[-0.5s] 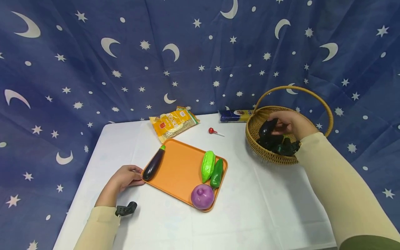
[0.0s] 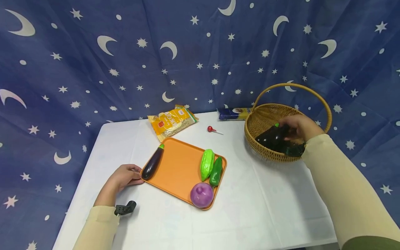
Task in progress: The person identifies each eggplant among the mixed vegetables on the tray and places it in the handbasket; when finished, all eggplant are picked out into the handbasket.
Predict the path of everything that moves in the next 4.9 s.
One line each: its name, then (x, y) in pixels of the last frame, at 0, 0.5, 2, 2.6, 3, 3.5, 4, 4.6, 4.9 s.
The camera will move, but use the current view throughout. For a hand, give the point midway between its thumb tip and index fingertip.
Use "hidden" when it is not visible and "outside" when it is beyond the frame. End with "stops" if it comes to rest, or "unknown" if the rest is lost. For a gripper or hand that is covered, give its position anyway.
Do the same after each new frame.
right hand: (278, 128) (279, 132) (231, 111) (199, 121) (180, 132) (167, 145) (155, 157) stops

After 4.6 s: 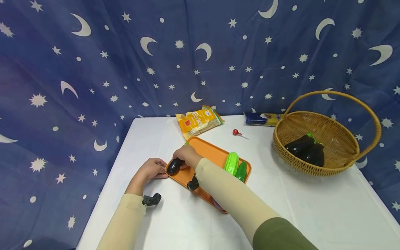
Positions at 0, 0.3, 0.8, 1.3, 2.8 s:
dark purple eggplant: (177, 163) (180, 162) (192, 150) (213, 137) hidden
right hand: (177, 157) (180, 156) (192, 144) (213, 131) unknown

